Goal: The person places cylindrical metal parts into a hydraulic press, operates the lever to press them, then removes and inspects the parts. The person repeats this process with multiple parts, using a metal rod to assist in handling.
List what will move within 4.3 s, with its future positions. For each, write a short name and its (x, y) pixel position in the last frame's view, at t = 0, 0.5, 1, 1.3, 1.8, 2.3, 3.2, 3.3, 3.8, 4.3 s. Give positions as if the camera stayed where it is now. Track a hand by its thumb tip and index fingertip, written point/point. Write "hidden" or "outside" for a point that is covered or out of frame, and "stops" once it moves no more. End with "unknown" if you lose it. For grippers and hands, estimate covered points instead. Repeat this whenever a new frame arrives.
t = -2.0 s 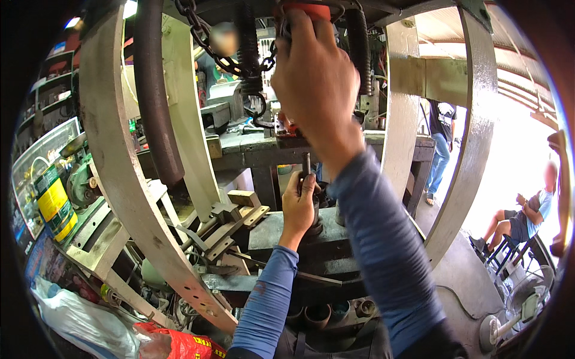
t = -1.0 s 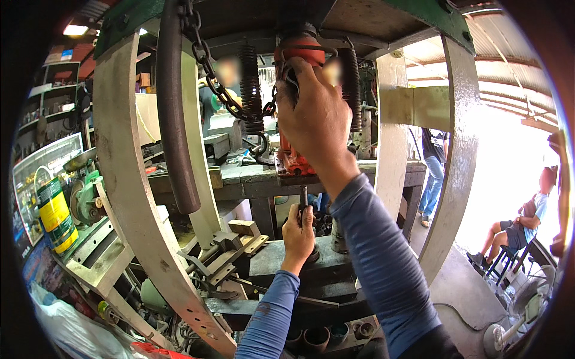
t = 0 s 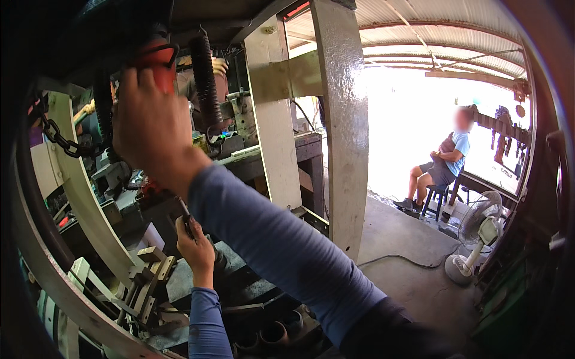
black jack pump lever: (124, 128) (124, 125) (125, 122) (125, 110) (128, 107) (139, 87) (136, 136) (135, 122) (144, 79) (130, 125)
short steel rod: (185, 215) (193, 207) (187, 211) (187, 211) (188, 209) (191, 209) (191, 208) (195, 207) (200, 205) (194, 209)
left hand: (193, 219)/(192, 216) (198, 216)/(201, 215) (193, 218)/(201, 219) (192, 220)/(199, 217) (193, 218)/(201, 217) (195, 217)/(204, 219) (197, 213)/(200, 216) (201, 211)/(202, 214) (205, 211)/(208, 213) (199, 214)/(201, 215)
right hand: (128, 114)/(131, 83) (133, 103)/(138, 81) (124, 138)/(125, 110) (126, 126)/(130, 94) (122, 118)/(128, 88) (131, 98)/(145, 79) (121, 134)/(126, 105) (121, 133)/(128, 104) (132, 94)/(145, 77) (124, 132)/(133, 101)

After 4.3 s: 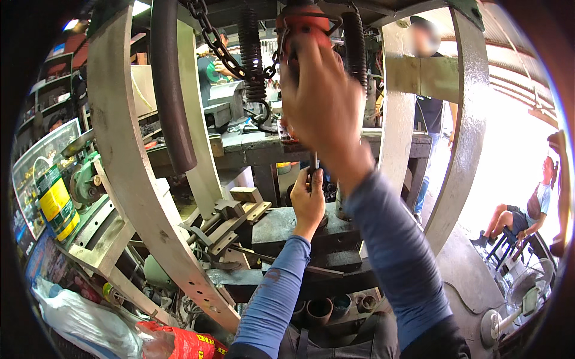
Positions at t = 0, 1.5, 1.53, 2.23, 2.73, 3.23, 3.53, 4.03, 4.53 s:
black jack pump lever: (293, 65) (294, 55) (291, 75) (298, 36) (292, 46) (290, 76) (293, 36) (296, 50) (292, 76)
short steel rod: (314, 164) (314, 168) (313, 171) (318, 164) (316, 166) (313, 176) (317, 167) (316, 166) (312, 173)
right hand: (286, 68)/(300, 45) (287, 61)/(300, 51) (287, 67)/(300, 56) (289, 51)/(307, 37) (288, 56)/(305, 47) (284, 71)/(298, 58) (282, 47)/(300, 37) (286, 55)/(303, 43) (284, 72)/(302, 57)

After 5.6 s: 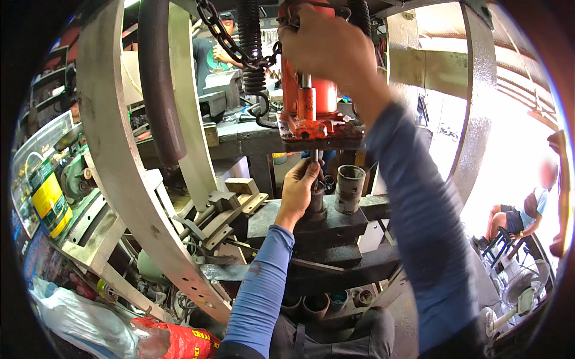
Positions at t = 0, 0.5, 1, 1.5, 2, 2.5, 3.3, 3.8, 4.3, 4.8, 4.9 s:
black jack pump lever: (293, 23) (274, 68) (277, 68) (277, 61) (284, 43) (277, 36) (278, 59) (277, 45) (274, 42) (270, 77) (274, 79)
short steel rod: (315, 159) (296, 165) (297, 165) (296, 166) (301, 165) (302, 164) (302, 172) stops
right hand: (268, 56)/(279, 40) (266, 64)/(284, 45) (259, 70)/(279, 49) (264, 65)/(282, 47) (265, 54)/(284, 42) (265, 45)/(285, 35) (274, 64)/(288, 55) (269, 53)/(285, 40) (269, 53)/(282, 43) (266, 74)/(280, 59) (267, 77)/(281, 61)

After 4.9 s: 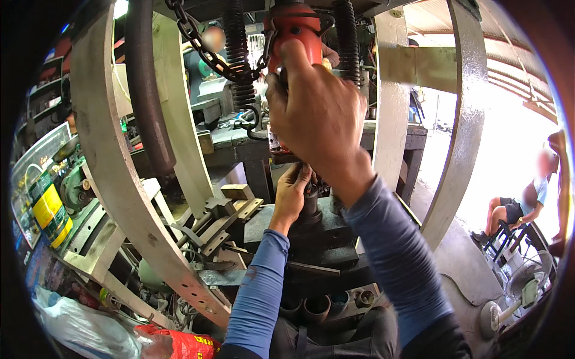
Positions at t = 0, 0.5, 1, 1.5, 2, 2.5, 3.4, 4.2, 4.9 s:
black jack pump lever: (282, 77) (283, 46) (286, 33) (277, 44) (279, 58) (278, 78) (283, 85) (279, 49) (276, 63)
right hand: (274, 75)/(289, 60) (271, 56)/(286, 44) (283, 48)/(296, 38) (278, 53)/(292, 46) (270, 64)/(286, 53) (270, 75)/(285, 64) (272, 85)/(286, 73) (271, 58)/(286, 45) (270, 71)/(287, 61)

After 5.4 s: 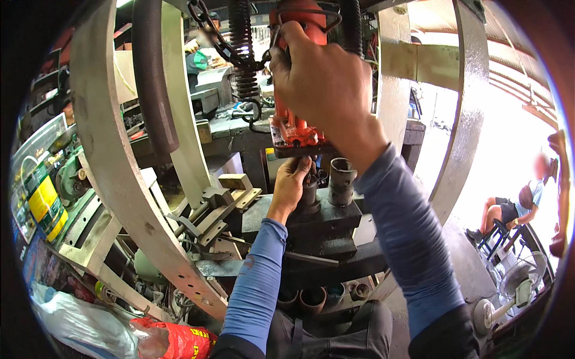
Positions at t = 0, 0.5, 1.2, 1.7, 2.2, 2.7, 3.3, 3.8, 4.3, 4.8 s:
black jack pump lever: (284, 52) (286, 51) (295, 73) (299, 76) (282, 45) (287, 51) (297, 61) (276, 44) (272, 31) (297, 74)
right hand: (279, 51)/(294, 41) (279, 53)/(294, 45) (281, 37)/(291, 33) (277, 34)/(290, 26) (278, 50)/(291, 40) (283, 57)/(296, 50) (262, 11)/(269, 25) (248, 53)/(264, 63) (256, 44)/(265, 48) (262, 20)/(270, 35)

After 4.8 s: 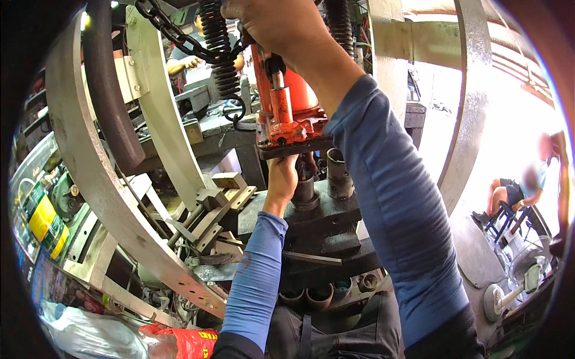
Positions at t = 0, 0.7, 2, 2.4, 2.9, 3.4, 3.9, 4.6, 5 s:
black jack pump lever: (272, 61) (272, 64) (275, 73) (279, 61) (246, 41) (256, 48) (254, 25) (253, 23) (274, 75)
right hand: (224, 9)/(237, 24) (225, 12)/(240, 24) (227, 30)/(242, 35) (215, 39)/(226, 35) (217, 47)/(235, 44) (220, 53)/(237, 47) (220, 44)/(238, 40) (226, 41)/(241, 40) (229, 28)/(232, 37)

